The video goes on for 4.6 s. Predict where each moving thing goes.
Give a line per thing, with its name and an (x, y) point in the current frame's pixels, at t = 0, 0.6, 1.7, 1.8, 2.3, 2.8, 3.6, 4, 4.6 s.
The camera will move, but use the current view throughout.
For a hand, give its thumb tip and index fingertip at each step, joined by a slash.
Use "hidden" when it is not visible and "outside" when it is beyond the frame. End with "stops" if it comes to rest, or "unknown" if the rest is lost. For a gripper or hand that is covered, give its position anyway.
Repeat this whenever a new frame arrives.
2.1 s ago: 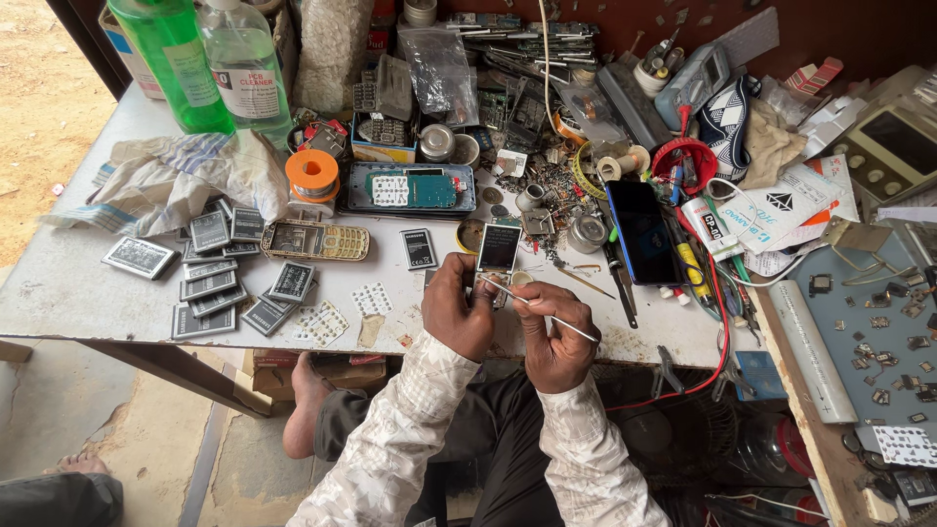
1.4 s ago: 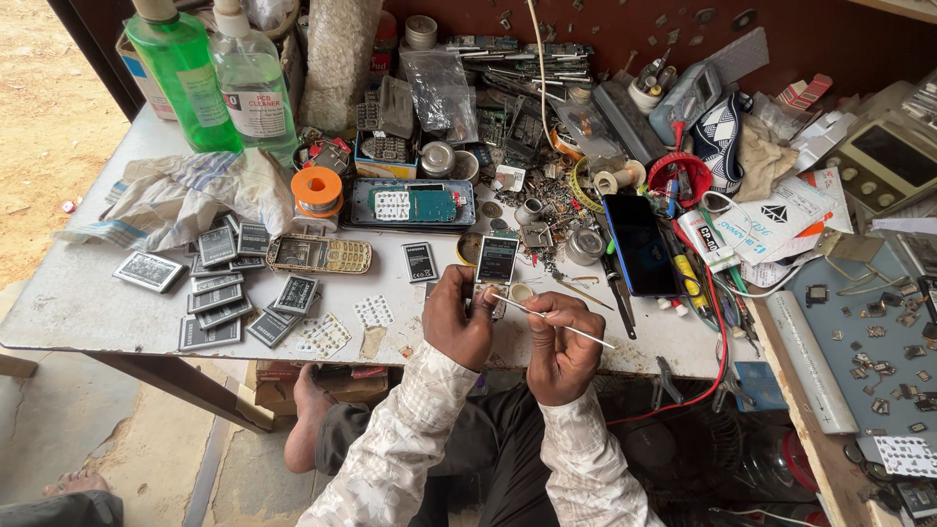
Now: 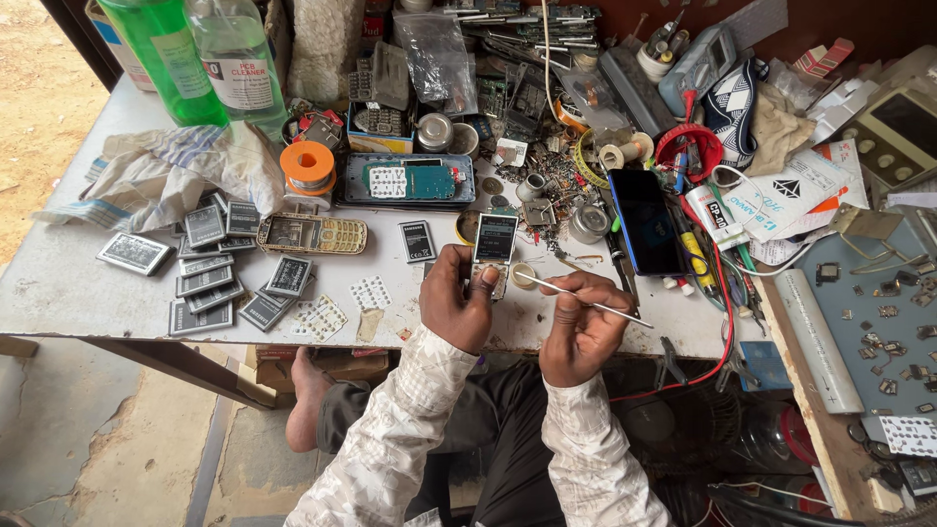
metal tweezers: (584, 300) (566, 301) (560, 304) (558, 302) (560, 306) (573, 301) stops
right hand: (565, 291)/(585, 292) (545, 293)/(564, 291) (539, 296)/(557, 295) (539, 295)/(554, 295) (540, 298)/(557, 297) (551, 295)/(569, 292) stops

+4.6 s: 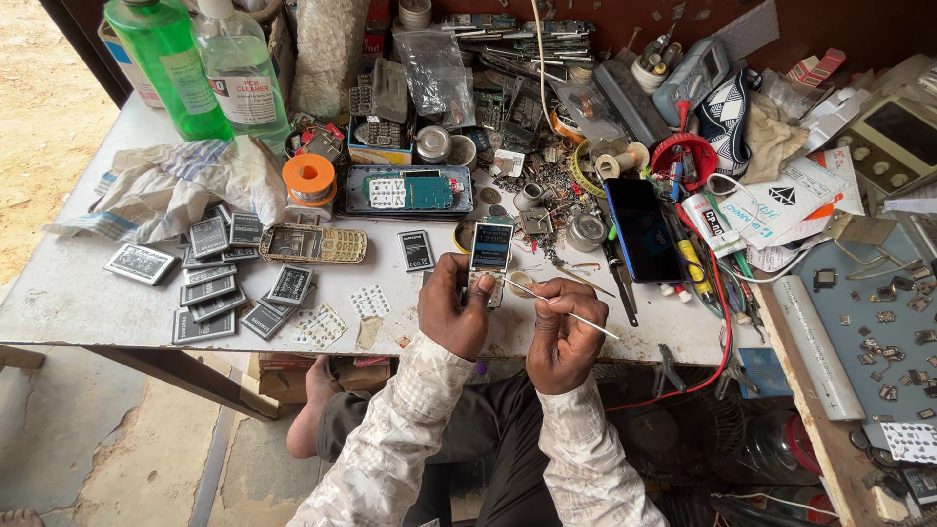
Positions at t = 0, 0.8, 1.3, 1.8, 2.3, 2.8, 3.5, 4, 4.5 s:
green phone circuit board with screen: (489, 265) (488, 267) (488, 266) (486, 265) (487, 264) (491, 268) (494, 264) (478, 267) (471, 258)
metal tweezers: (561, 309) (558, 311) (559, 310) (587, 300) (569, 283) (546, 265) (552, 256) (565, 249) (564, 297)
black phone battery: hidden hidden hidden hidden hidden hidden hidden (535, 263) (532, 328)
left hand: (489, 275)/(479, 266) (488, 276)/(479, 269) (488, 276)/(478, 267) (487, 276)/(478, 266) (488, 275)/(479, 266) (492, 278)/(481, 267) (512, 296)/(475, 227) (484, 291)/(493, 242) (443, 259)/(489, 239)
right hand: (540, 302)/(555, 300) (538, 304)/(554, 301) (538, 305)/(556, 302) (572, 298)/(587, 287) (553, 277)/(543, 259) (504, 274)/(501, 259) (503, 273)/(510, 258) (540, 251)/(540, 241) (527, 311)/(534, 299)

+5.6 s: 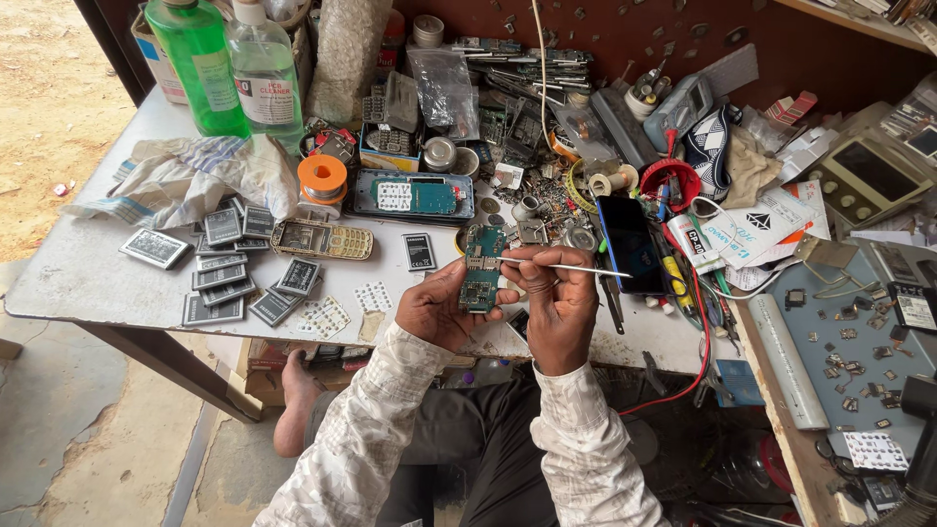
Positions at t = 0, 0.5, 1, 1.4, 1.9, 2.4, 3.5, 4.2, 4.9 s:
metal tweezers: (561, 266) (554, 267) (550, 274) (545, 274) (556, 267) (551, 278) (523, 238) (503, 282) (506, 281)
left hand: (454, 260)/(493, 252) (456, 260)/(493, 253) (453, 260)/(494, 253) (455, 263)/(494, 255) (457, 260)/(498, 256) (460, 259)/(479, 235) (467, 267)/(487, 235) (465, 259)/(489, 242) (473, 281)/(485, 245)
right hand: (526, 266)/(539, 258) (519, 265)/(531, 260) (518, 271)/(529, 264) (514, 271)/(522, 262) (523, 268)/(533, 259) (500, 269)/(509, 231) (489, 265)/(509, 209) (489, 264)/(509, 220) (493, 268)/(502, 224)

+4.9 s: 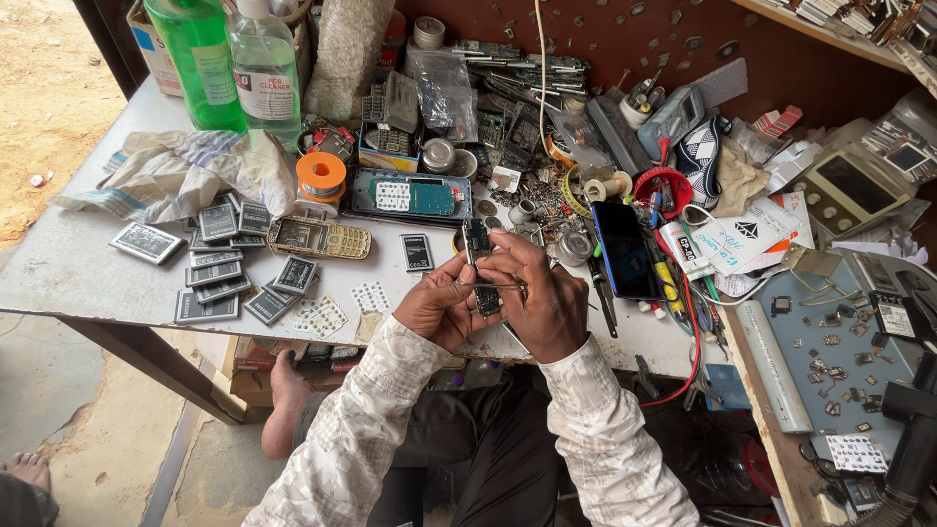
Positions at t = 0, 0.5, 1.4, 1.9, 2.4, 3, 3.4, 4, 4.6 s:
green phone circuit board with screen: (482, 268) (491, 280) (485, 278) (489, 285) stops
metal tweezers: (505, 285) (522, 281) (517, 290) (592, 258) (554, 290) stops
left hand: (471, 284)/(483, 249) (476, 282)/(502, 264) (475, 284)/(494, 262) (480, 280)/(494, 255) (485, 285)/(496, 259) stops
right hand: (492, 272)/(503, 229) (505, 277)/(525, 220) (490, 278)/(526, 242) (558, 283)/(564, 244) (518, 287)/(533, 278) (513, 286)/(527, 278) (513, 285)/(524, 277) (513, 287)/(525, 278) (519, 287)/(533, 279)

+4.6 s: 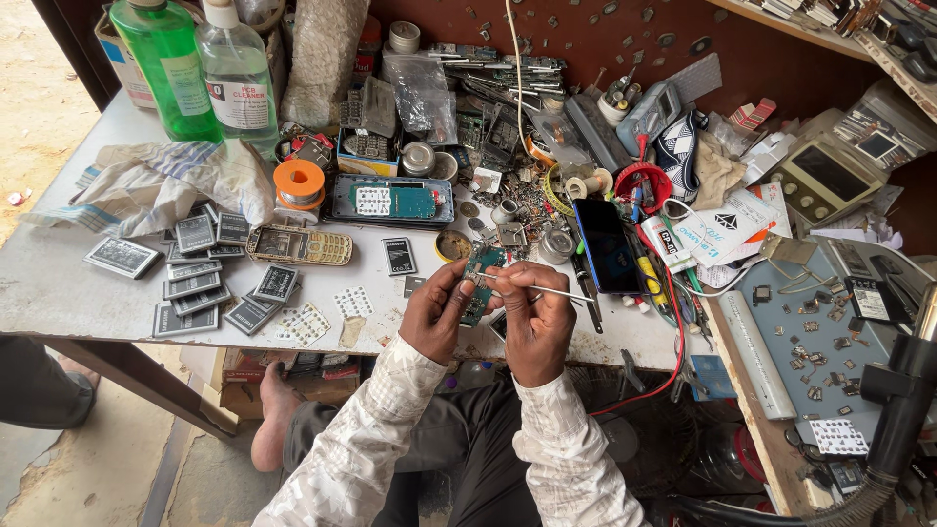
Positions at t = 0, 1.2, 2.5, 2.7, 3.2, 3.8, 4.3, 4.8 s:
green phone circuit board with screen: (479, 284) (469, 277) (469, 280) (469, 281) (469, 281) (458, 271) (463, 265) (467, 271)
metal tweezers: (534, 287) (586, 263) (567, 315) (567, 315) (567, 316) (558, 298) stops
black phone battery: (501, 326) (501, 326) (501, 326) (501, 326) (501, 326) (501, 326) (538, 299) (543, 303)
left hand: (470, 284)/(481, 260) (464, 288)/(466, 249) (464, 280)/(474, 253) (465, 281)/(473, 253) (463, 279)/(475, 254) (443, 278)/(459, 246) (444, 270)/(460, 233) (474, 293)/(465, 231)
right hand: (502, 283)/(516, 274) (555, 268)/(564, 251) (580, 333)/(576, 312) (583, 333)/(576, 312) (582, 330)/(576, 311) (520, 329)/(526, 304) (534, 308)/(536, 292) (548, 309)/(553, 291)

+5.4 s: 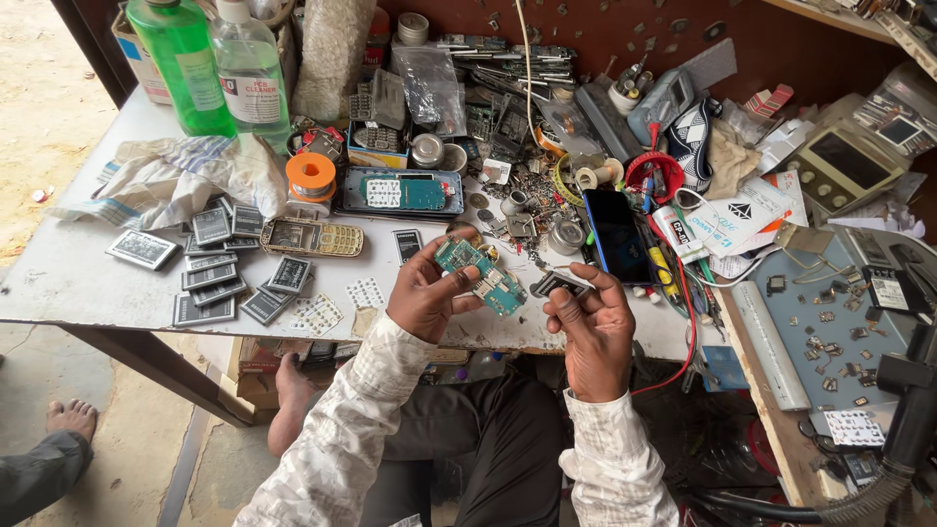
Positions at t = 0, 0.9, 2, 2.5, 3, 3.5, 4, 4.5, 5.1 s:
green phone circuit board with screen: (480, 275) (498, 301) (499, 309) (500, 308) (501, 310) (507, 316) (547, 338) (544, 351) (554, 368)
black phone battery: (558, 285) (500, 288) (502, 298) (503, 298) (505, 304) (514, 301) hidden hidden hidden
left hand: (474, 271)/(469, 230) (482, 298)/(509, 269) (486, 309)/(514, 278) (487, 310)/(515, 279) (490, 314)/(519, 280) (505, 318)/(509, 285) (503, 347)/(525, 318) (497, 367)/(512, 343) (514, 385)/(527, 361)
right hand: (562, 295)/(573, 272) (511, 327)/(498, 303) (509, 331)/(505, 307) (508, 330)/(504, 306) (514, 327)/(507, 290) (509, 334)/(528, 283) (563, 343)/(531, 313) (552, 355)/(521, 326) (556, 362)/(527, 335)

